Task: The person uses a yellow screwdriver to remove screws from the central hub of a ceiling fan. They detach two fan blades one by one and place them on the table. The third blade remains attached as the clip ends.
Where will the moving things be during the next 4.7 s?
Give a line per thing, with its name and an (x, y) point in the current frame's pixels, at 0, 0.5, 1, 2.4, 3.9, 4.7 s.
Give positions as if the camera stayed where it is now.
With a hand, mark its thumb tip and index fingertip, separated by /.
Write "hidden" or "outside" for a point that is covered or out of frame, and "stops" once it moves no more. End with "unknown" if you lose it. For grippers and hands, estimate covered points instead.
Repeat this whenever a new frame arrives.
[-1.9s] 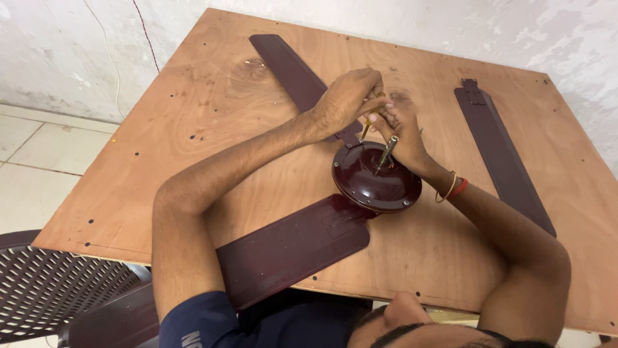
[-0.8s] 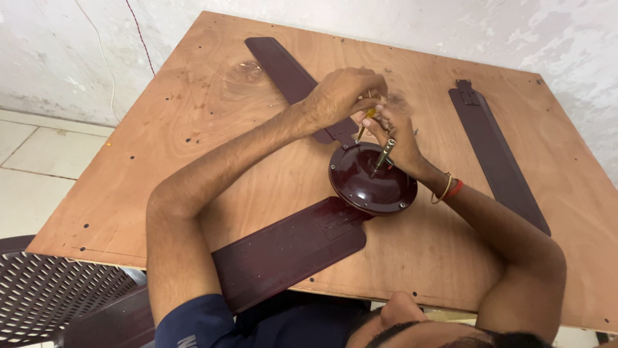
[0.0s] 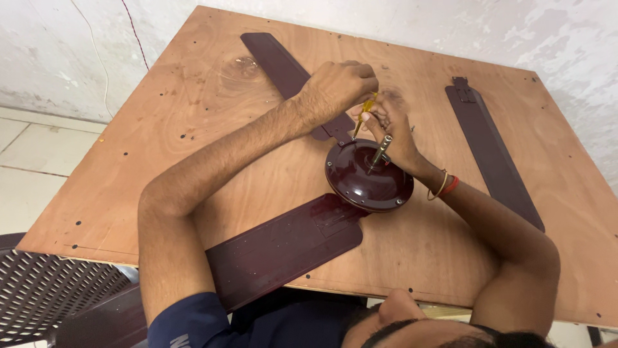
yellow screwdriver: (367, 108) (366, 109) (366, 109) (365, 112) (337, 148) (336, 147)
left hand: (369, 100)/(366, 89) (370, 101)/(368, 88) (369, 102)/(366, 87) (371, 103)/(367, 96) (329, 172)/(323, 150) (327, 170)/(314, 149)
right hand: (365, 116)/(362, 101) (363, 117)/(361, 101) (363, 120)/(363, 98) (358, 123)/(361, 107) (348, 138)/(350, 134) (353, 140)/(351, 136)

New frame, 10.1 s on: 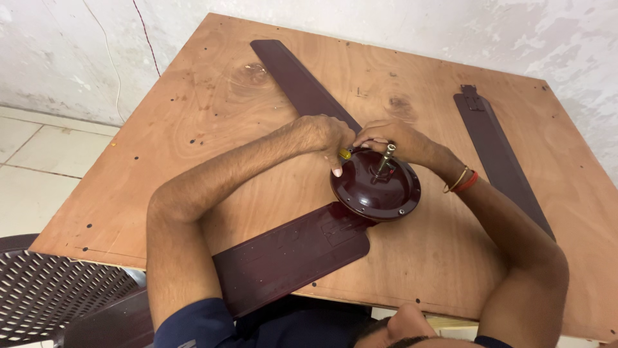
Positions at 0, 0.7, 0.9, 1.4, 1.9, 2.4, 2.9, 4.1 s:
small metal screw: hidden hidden hidden hidden hidden hidden (389, 114) (419, 131)
right hand: (363, 147)/(356, 145) (363, 148)/(356, 146) (362, 146)/(356, 143) (363, 145)/(356, 145) (362, 146)/(354, 145) (362, 145)/(357, 144) (386, 119)/(379, 112) (421, 129)/(417, 126)

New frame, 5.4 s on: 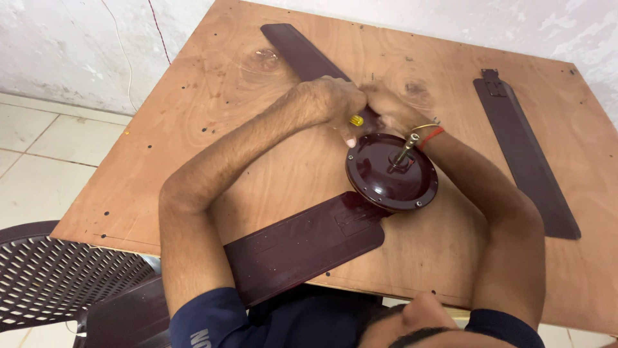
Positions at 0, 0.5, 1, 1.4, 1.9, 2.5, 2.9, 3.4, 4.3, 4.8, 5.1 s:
yellow screwdriver: (356, 120) (386, 109) (422, 48) (413, 50) (396, 95) (381, 134) (386, 149) (384, 153) (380, 153) (361, 148) (366, 141)
maroon fan blade: (315, 67) (452, 40) (531, 27) (529, 61) (554, 86) (571, 133) (538, 140) (539, 137) (555, 154) stops
left hand: (349, 149)/(342, 119) (393, 135)/(375, 109) (452, 59)/(453, 54) (434, 70)/(441, 56) (414, 7)/(403, 23) (388, 139)/(399, 124) (386, 153)/(397, 144) (381, 159)/(389, 150) (376, 159)/(386, 148) (363, 155)/(361, 144) (365, 147)/(365, 136)
right hand: (355, 92)/(349, 101) (501, 46)/(486, 74) (516, 64)/(501, 54) (562, 119)/(585, 83) (593, 131)/(589, 134) (554, 167)/(590, 150) (530, 166)/(566, 152) (526, 165)/(556, 159) (523, 151)/(550, 130) (351, 305)/(318, 236) (299, 294)/(261, 249)

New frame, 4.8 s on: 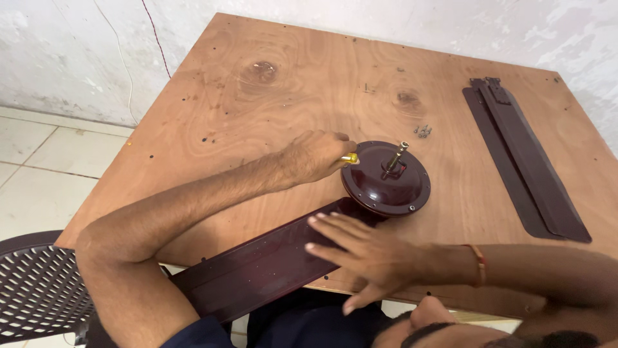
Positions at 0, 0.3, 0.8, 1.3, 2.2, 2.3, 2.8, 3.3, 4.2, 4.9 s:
yellow screwdriver: (350, 159) (354, 152) (354, 152) (354, 151) (319, 25) (314, 22) (370, 28) (373, 108) (374, 179) (374, 179)
maroon fan blade: (256, 270) (252, 274) (252, 277) (276, 284) (359, 110) (371, 100) (433, 101) (551, 111) (534, 151) (529, 153)
left hand: (352, 165)/(349, 155) (353, 157)/(353, 147) (350, 159)/(351, 147) (351, 158)/(350, 146) (340, 23)/(339, 49) (336, 15)/(336, 40) (392, 24)/(385, 48) (396, 107)/(386, 104) (379, 186)/(403, 144) (377, 186)/(401, 145)
right hand: (345, 312)/(310, 244) (294, 304)/(255, 259) (267, 301)/(231, 290) (281, 321)/(254, 290) (388, 77)/(408, 47) (414, 82)/(438, 40) (415, 154)/(455, 80) (537, 149)/(578, 115) (529, 176)/(552, 160) (524, 176)/(545, 161)

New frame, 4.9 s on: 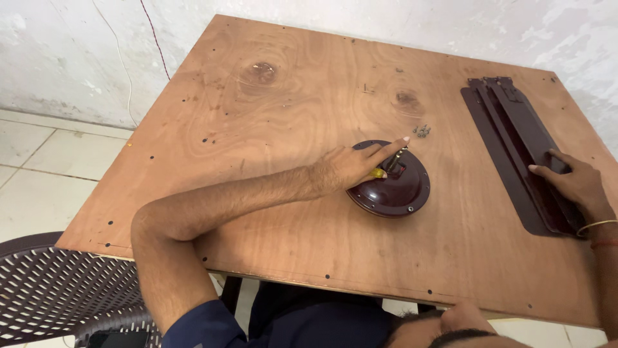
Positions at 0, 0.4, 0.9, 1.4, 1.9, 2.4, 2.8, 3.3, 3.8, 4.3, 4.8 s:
yellow screwdriver: (378, 173) (377, 173) (378, 174) (377, 172) (375, 174) (377, 175) (377, 174) (363, 160) (332, 172) (313, 155) (305, 150)
round maroon fan motor hub: (386, 179) (386, 179) (386, 179) (386, 179) (386, 179) (386, 179) (386, 179) (386, 179) (385, 177) (362, 166) (352, 161)
left hand: (381, 180)/(406, 138) (382, 180)/(405, 139) (383, 182)/(404, 140) (383, 181)/(403, 139) (380, 181)/(401, 139) (381, 182)/(404, 141) (379, 181)/(404, 140) (369, 166)/(376, 133) (344, 190)/(352, 148) (322, 172)/(337, 142) (309, 174)/(326, 140)
right hand: (532, 170)/(554, 154) (532, 169)/(552, 153) (531, 170)/(553, 155) (530, 168)/(551, 155) (531, 164)/(549, 150) (530, 168)/(550, 153) (545, 155)/(601, 128) (420, 228)/(421, 161) (415, 217)/(417, 156) (392, 203)/(395, 145) (381, 197)/(386, 141)

